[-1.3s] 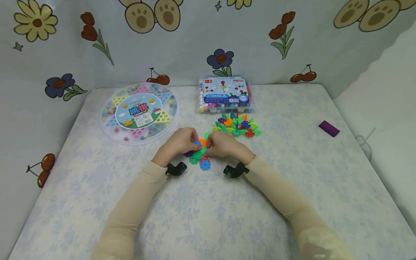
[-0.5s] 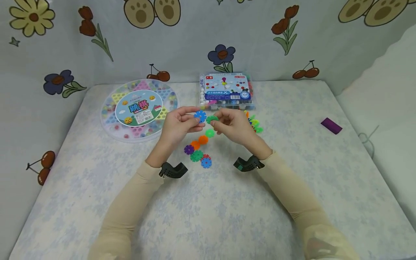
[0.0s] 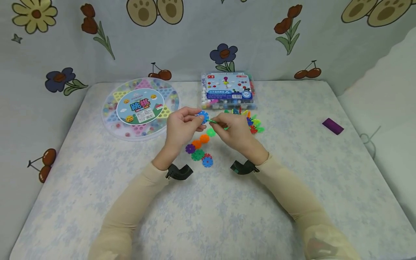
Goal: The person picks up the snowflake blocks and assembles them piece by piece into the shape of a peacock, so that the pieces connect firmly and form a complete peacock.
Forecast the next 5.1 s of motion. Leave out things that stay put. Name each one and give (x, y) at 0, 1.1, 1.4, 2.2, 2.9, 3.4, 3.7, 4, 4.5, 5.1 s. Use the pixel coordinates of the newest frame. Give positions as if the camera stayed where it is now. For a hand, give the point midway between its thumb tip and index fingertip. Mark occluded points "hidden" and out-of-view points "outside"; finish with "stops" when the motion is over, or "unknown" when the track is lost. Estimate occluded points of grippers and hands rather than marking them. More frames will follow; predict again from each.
blue snowflake block: (203, 117) (204, 113) (187, 106) (199, 109) (204, 110) (205, 113) (207, 107) (212, 119) (221, 121) (227, 117)
mint green snowflake block: (213, 121) (209, 120) (195, 114) (203, 117) (206, 119) (205, 124) (202, 114) (202, 118) (211, 120) (217, 117)
dark green snowflake block: (199, 154) (199, 154) (199, 154) (216, 116) (213, 120) (211, 124) (211, 118) (202, 128) (210, 130) (217, 128)
left hand: (206, 114) (207, 109) (193, 103) (202, 107) (205, 113) (206, 118) (204, 112) (205, 115) (205, 114) (194, 148)
right hand: (214, 124) (209, 123) (202, 137) (218, 119) (215, 121) (214, 126) (213, 120) (220, 115) (216, 117) (221, 115)

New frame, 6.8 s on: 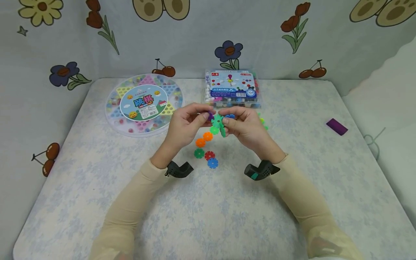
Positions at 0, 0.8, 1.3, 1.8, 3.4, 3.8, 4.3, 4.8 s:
blue snowflake block: (229, 117) (228, 118) (227, 119) (229, 117) (201, 121) (200, 124) (201, 123) (205, 130)
mint green snowflake block: (217, 121) (218, 123) (217, 123) (218, 123) (198, 111) (198, 115) (198, 117) (208, 124)
dark green snowflake block: (222, 130) (223, 132) (221, 132) (224, 132) (193, 115) (192, 118) (193, 120) (205, 127)
purple snowflake block: (210, 117) (207, 115) (209, 117) (208, 116) (199, 101) (200, 105) (200, 107) (207, 113)
blue snowflake block: (213, 163) (213, 163) (213, 163) (213, 163) (211, 163) (210, 158) (213, 132) (216, 118)
left hand: (214, 112) (208, 105) (209, 106) (209, 107) (197, 106) (196, 105) (198, 103) (209, 108)
right hand: (224, 116) (225, 118) (222, 118) (227, 116) (213, 158) (215, 158) (218, 134) (221, 121)

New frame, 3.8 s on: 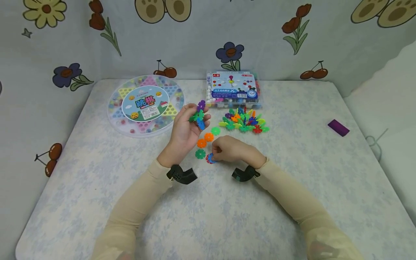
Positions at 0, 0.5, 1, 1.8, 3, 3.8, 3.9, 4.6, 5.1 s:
blue snowflake block: (201, 124) (202, 124) (207, 130) (225, 142) (248, 151) stops
mint green snowflake block: (199, 116) (199, 118) (209, 124) (225, 134) (247, 144) hidden hidden hidden hidden
dark green snowflake block: (193, 118) (194, 121) (206, 128) (225, 138) (248, 146) hidden hidden hidden hidden
purple snowflake block: (202, 105) (201, 108) (208, 114) (224, 126) (244, 139) (244, 139) (244, 139) hidden hidden
blue snowflake block: (211, 158) (214, 133) (217, 119) (232, 126) hidden (251, 135) (251, 135) hidden hidden
red snowflake block: (209, 160) (209, 160) (209, 160) (209, 160) (209, 160) (211, 164) (213, 162) (222, 123) (221, 124)
orange snowflake block: (209, 137) (209, 137) (209, 137) (209, 137) (209, 137) (207, 136) (207, 135) (210, 120) (213, 122)
left hand: (197, 106) (199, 104) (210, 109) (210, 107) (212, 137) (209, 135) (209, 133) (213, 117) (216, 120)
right hand: (216, 159) (219, 135) (222, 122) (236, 126) (241, 125) (215, 164) (217, 161) (224, 123) (222, 125)

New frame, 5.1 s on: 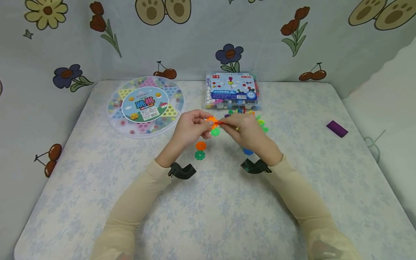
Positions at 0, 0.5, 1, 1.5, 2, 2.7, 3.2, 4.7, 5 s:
red snowflake block: (220, 123) (219, 121) (218, 121) (220, 122) (220, 126) (220, 126) (220, 124) (206, 121) (205, 122)
orange snowflake block: (213, 123) (210, 120) (208, 117) (211, 118) (200, 132) hidden hidden (198, 135) (198, 135)
orange snowflake block: (201, 146) (201, 146) (201, 146) (201, 146) (201, 146) (202, 144) (208, 125) (205, 114) (205, 113)
light green snowflake block: (215, 132) (215, 132) (215, 132) (215, 132) (215, 132) (215, 132) (215, 132) (222, 140) (222, 140)
left hand: (215, 121) (213, 115) (208, 114) (211, 116) (204, 128) (204, 147) (214, 120) (205, 109) (208, 111)
right hand: (222, 125) (220, 124) (222, 125) (221, 124) (224, 128) (224, 129) (223, 128) (223, 143) (223, 143)

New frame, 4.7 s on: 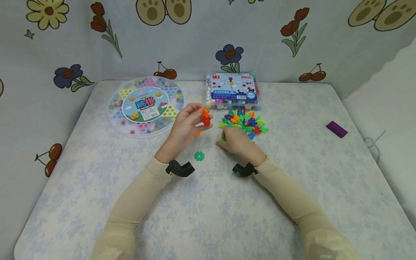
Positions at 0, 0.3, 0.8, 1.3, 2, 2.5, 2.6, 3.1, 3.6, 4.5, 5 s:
red snowflake block: (206, 121) (205, 122) (207, 123) (208, 125) (207, 126) (196, 121) (196, 122) (197, 121) hidden hidden hidden
orange snowflake block: (205, 113) (205, 113) (208, 114) (209, 115) (210, 118) (197, 113) (199, 114) (202, 115) (202, 126) (202, 132) (201, 131)
light green snowflake block: (222, 140) (222, 140) (225, 142) (219, 118) (216, 119) (204, 116) (207, 117) (207, 123) (198, 134) hidden hidden
dark green snowflake block: (200, 156) (200, 156) (200, 156) (200, 156) (200, 156) (200, 156) (199, 155) (201, 156) (213, 124) (210, 128) (208, 128)
left hand: (205, 109) (208, 111) (210, 113) (212, 113) (213, 114) (198, 108) (201, 109) (203, 109) (207, 113) (208, 121) (209, 116)
right hand: (223, 143) (223, 143) (228, 146) (223, 121) (217, 120) (202, 155) (203, 156) (203, 157) (218, 125) (213, 130) (211, 131)

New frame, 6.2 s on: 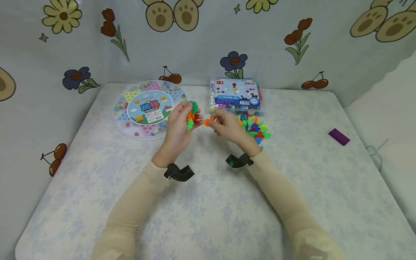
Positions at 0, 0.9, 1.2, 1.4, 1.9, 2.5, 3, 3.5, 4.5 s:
red snowflake block: (196, 119) (206, 124) (206, 124) (209, 124) (214, 137) (225, 137) hidden hidden hidden
orange snowflake block: (209, 122) (213, 117) (214, 115) (216, 116) (220, 132) (228, 128) hidden hidden hidden
orange snowflake block: (190, 117) (203, 125) (204, 123) (206, 125) (212, 139) (222, 137) hidden hidden hidden
light green snowflake block: (190, 124) (203, 132) (203, 130) (206, 131) (212, 144) (224, 144) (249, 137) (246, 140) hidden
dark green snowflake block: (194, 107) (206, 115) (205, 113) (206, 115) (212, 130) (220, 127) hidden hidden hidden
multicolored snowflake block assembly: (252, 126) (252, 126) (252, 126) (252, 126) (252, 126) (246, 126) (248, 127) (247, 127) (239, 110)
left hand: (195, 105) (207, 115) (209, 114) (210, 117) (215, 132) (225, 130) (241, 128) (240, 129) (226, 111)
right hand: (211, 124) (215, 118) (217, 116) (222, 116) (227, 115) (261, 110) (258, 115) (259, 115) (254, 99)

